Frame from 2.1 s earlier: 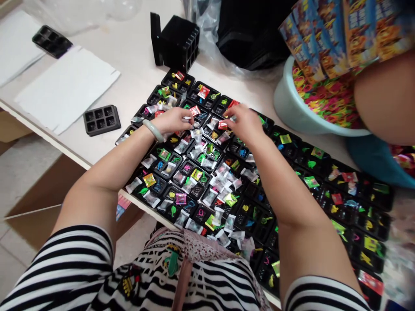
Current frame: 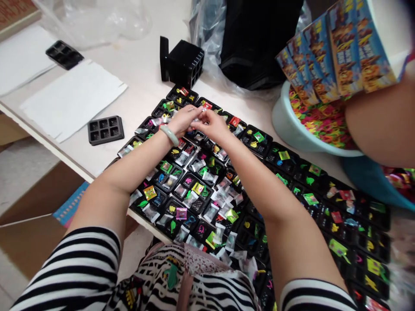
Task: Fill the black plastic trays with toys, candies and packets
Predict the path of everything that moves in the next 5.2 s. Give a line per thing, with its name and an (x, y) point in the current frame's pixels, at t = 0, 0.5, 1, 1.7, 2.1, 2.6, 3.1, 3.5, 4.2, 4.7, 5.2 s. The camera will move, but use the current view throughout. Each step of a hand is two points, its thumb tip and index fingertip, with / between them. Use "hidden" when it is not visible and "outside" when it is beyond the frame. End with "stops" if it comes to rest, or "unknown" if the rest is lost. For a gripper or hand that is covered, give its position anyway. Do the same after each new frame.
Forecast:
small clear candy packet: (196, 119) (204, 106) hidden hidden hidden (214, 117) stops
small clear candy packet: hidden (172, 82) (170, 88) (169, 85) (174, 109) (198, 108) stops
small clear candy packet: hidden hidden hidden hidden hidden hidden hidden hidden hidden (169, 122) (254, 152)
small clear candy packet: hidden hidden hidden hidden hidden hidden hidden hidden (154, 107) (153, 111) (179, 138)
left hand: (203, 107)/(198, 115) (177, 91)/(176, 85) (174, 96)/(172, 91) (170, 90)/(167, 90) (177, 116)/(173, 113) (196, 106)/(196, 104) (158, 122)/(152, 120) (160, 126)/(154, 126) (159, 114)/(155, 113) (160, 116)/(157, 117) (187, 146)/(184, 145)
right hand: (193, 122)/(198, 120) (204, 111)/(201, 105) (192, 98)/(186, 96) (191, 110)/(187, 111) (203, 104)/(199, 103) (219, 115)/(215, 115) (183, 121)/(180, 120) (174, 122)/(172, 116) (169, 133)/(164, 131) (170, 121)/(170, 121) (254, 140)/(257, 147)

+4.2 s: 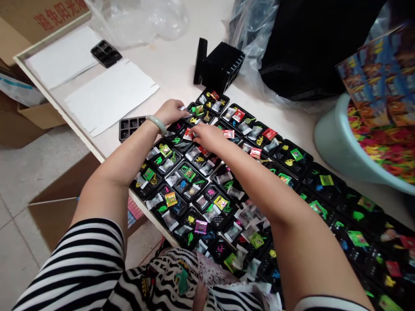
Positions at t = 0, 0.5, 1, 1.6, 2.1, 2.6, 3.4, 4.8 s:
small clear candy packet: hidden (197, 126) (297, 173) (269, 172) hidden hidden hidden hidden
small clear candy packet: (184, 109) (182, 113) (206, 144) (263, 164) (271, 158) (299, 150) (303, 137) (312, 170)
left hand: (187, 116)/(183, 116) (189, 120)/(186, 120) (216, 155)/(212, 153) (270, 174)/(266, 169) (276, 173)/(279, 167) (314, 173)/(312, 159) (308, 139)/(313, 142) (336, 173)/(338, 172)
right hand: (195, 138)/(190, 134) (200, 125)/(199, 126) (301, 161)/(301, 167) (280, 171)/(276, 170) (291, 174)/(285, 172) (302, 156)/(304, 165) (303, 154)/(301, 150) (354, 188)/(360, 183)

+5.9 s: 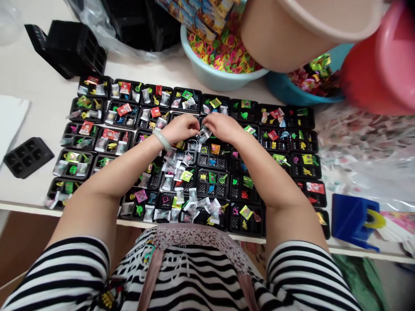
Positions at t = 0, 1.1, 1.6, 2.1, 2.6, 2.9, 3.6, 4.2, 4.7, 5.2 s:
small clear candy packet: (204, 134) (227, 133) stops
small clear candy packet: hidden (191, 148) (224, 151) (223, 155) (223, 159) stops
small clear candy packet: hidden hidden hidden hidden (177, 156) (179, 150) (233, 177) (223, 190) stops
small clear candy packet: hidden hidden hidden hidden hidden (175, 162) (189, 157) (181, 147) (170, 156) (170, 156)
left hand: (198, 134)/(198, 133) (169, 158)/(170, 156) (190, 162)/(184, 159) (167, 152)/(165, 149) (172, 166)/(172, 162) (173, 168)/(174, 162) (187, 162)/(189, 155) (179, 150)/(178, 147) (162, 173)/(169, 168) (162, 169)/(164, 172)
right hand: (204, 127)/(200, 127) (195, 148)/(188, 147) (224, 147)/(222, 146) (196, 157)/(193, 157) (180, 160)/(179, 155) (177, 155)/(180, 150) (229, 179)/(234, 173) (224, 185)/(222, 182) (180, 174)/(178, 169) (180, 175)/(180, 172)

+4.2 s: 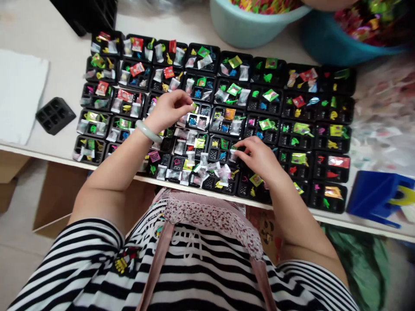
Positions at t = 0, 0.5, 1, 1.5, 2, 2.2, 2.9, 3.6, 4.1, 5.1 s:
small clear candy packet: (193, 109) (182, 119) (182, 119) hidden hidden hidden hidden hidden hidden hidden
small clear candy packet: hidden hidden (194, 137) (250, 161) (236, 186) (237, 184) (244, 186) (245, 185) (246, 184) hidden
small clear candy packet: hidden hidden (181, 134) (203, 145) (215, 151) stops
small clear candy packet: hidden hidden hidden hidden hidden hidden hidden (218, 167) (274, 192) (267, 192)
small clear candy packet: hidden hidden hidden hidden hidden hidden hidden hidden (223, 165) (191, 159)
left hand: (191, 110)/(191, 107) (173, 136)/(180, 133) (173, 131)/(175, 135) (202, 139)/(200, 138) (215, 143)/(216, 143) (214, 145)/(215, 144) (209, 160)/(208, 159) (211, 169)/(221, 163) (224, 169)/(220, 164) (190, 159)/(191, 159)
right hand: (235, 151)/(233, 148) (191, 139)/(189, 134) (191, 139)/(191, 137) (253, 152)/(255, 151) (236, 178)/(236, 178) (240, 177)/(240, 177) (243, 178)/(238, 176) (218, 172)/(216, 170) (273, 188)/(274, 190) (224, 181)/(221, 169)

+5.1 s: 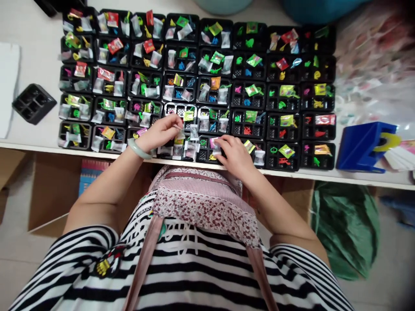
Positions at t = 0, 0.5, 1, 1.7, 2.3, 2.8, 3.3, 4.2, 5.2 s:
small clear candy packet: hidden hidden hidden (181, 131) (181, 127) (177, 124) (181, 118) (172, 111) hidden
small clear candy packet: hidden hidden hidden hidden (191, 130) (191, 130) (192, 130) (190, 119) (190, 121)
left hand: (179, 130)/(181, 130) (172, 134)/(172, 133) (166, 134)/(165, 134) (181, 135)/(182, 126) (180, 123)/(177, 124) (175, 115)/(176, 116) (181, 118)/(181, 120) (173, 115)/(171, 117) (180, 118)/(176, 120)
right hand: (217, 153)/(212, 142) (218, 149)/(217, 146) (214, 151)/(211, 150) (191, 145)/(190, 147) (191, 145)/(189, 148) (199, 138)/(197, 138) (192, 133)/(191, 128) (187, 117)/(188, 112) (205, 142)/(198, 143)

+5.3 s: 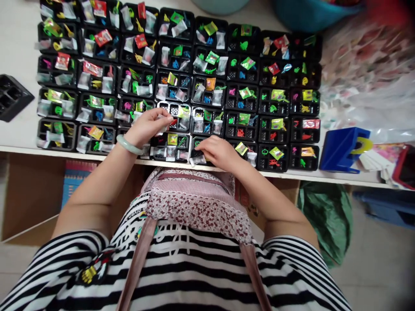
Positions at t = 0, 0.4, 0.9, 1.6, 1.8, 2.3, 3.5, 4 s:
small clear candy packet: hidden hidden hidden (162, 155) (162, 155) (196, 140) (260, 125) (263, 126)
left hand: (173, 120)/(169, 122) (170, 128)/(164, 130) (164, 142)/(160, 139) (156, 156)/(159, 155) (156, 156)/(159, 154) (143, 129)/(143, 136) (237, 99)/(238, 100) (238, 79)/(242, 76)
right hand: (202, 149)/(193, 151) (199, 163)/(193, 158) (196, 154)/(194, 153) (169, 162)/(168, 161) (167, 160)/(168, 162) (200, 131)/(199, 134) (256, 121)/(252, 119) (328, 89)/(332, 74)

